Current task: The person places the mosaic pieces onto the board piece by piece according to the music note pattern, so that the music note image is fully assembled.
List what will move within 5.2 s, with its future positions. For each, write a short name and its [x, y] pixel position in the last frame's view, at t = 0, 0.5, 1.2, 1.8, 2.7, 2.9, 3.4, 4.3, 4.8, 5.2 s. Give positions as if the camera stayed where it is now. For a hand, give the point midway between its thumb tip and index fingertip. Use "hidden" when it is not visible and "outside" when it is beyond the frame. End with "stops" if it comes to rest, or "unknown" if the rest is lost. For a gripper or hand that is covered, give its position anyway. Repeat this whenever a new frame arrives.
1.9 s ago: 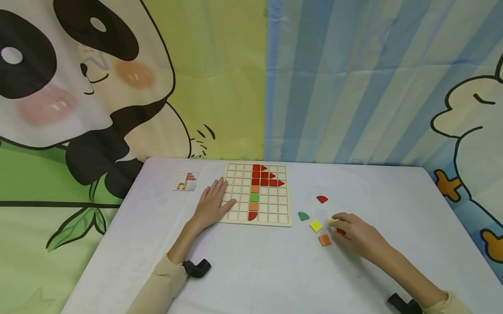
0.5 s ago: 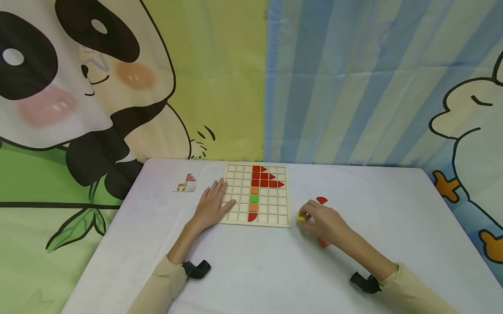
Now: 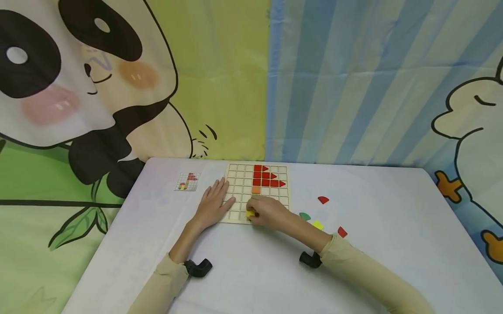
yellow square tile: [317, 225] [317, 225] [317, 225] [316, 225] [315, 225] [315, 225] [282, 213] [245, 206] stops
right hand: [247, 218] [243, 223] [243, 223] [302, 242] [318, 234] [317, 233] [282, 218] [244, 210] [242, 208] [260, 218]

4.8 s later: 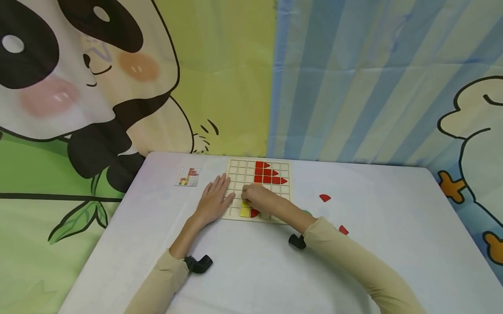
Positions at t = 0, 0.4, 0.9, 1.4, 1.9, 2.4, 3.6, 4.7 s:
red quarter-circle tile: [325, 198] [325, 198] [325, 198] [325, 198] [325, 198] [325, 198] [250, 189] [247, 194]
right hand: [243, 205] [261, 216] [332, 216] [354, 197] [350, 193] [328, 204] [246, 194] [270, 192]

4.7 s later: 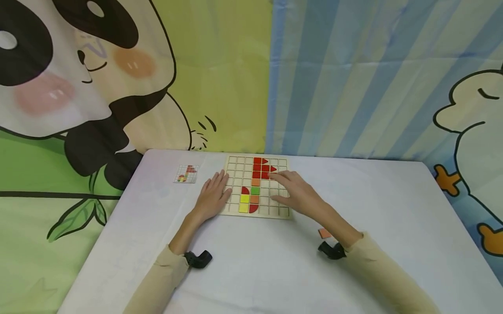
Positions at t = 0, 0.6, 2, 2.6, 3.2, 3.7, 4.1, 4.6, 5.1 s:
red quarter-circle tile: [342, 225] [342, 225] [294, 208] [235, 189] stops
right hand: [268, 188] [336, 207] [290, 212] [234, 194] [235, 196] [238, 194] [280, 190] [311, 213] [322, 237]

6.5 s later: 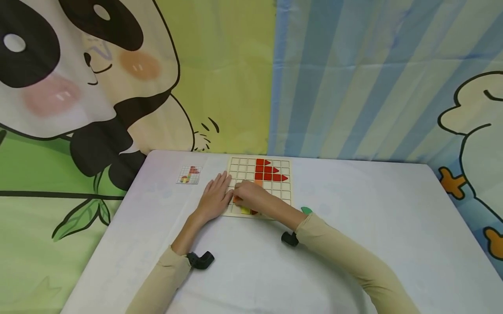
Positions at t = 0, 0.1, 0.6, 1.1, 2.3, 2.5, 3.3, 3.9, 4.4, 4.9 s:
green quarter-circle tile: [307, 210] [307, 210] [307, 210] [307, 210] [308, 207] [307, 207] [254, 207] [235, 209] [236, 210] hidden
right hand: [233, 203] [233, 204] [250, 206] [303, 214] [304, 211] [303, 211] [252, 211] [235, 214] [235, 214] [237, 210]

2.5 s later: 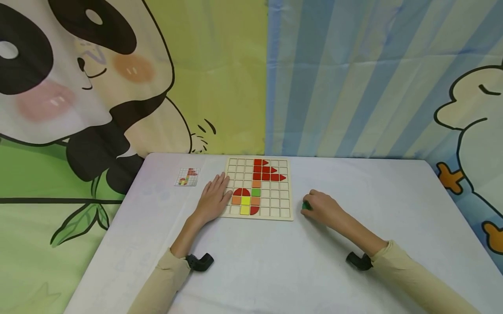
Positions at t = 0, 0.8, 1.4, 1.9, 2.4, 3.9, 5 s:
green quarter-circle tile: [306, 206] [252, 207] [234, 209] [234, 211] hidden [236, 210] [236, 210]
right hand: [302, 210] [250, 212] [234, 215] [233, 214] [235, 210] [305, 170] [338, 163]

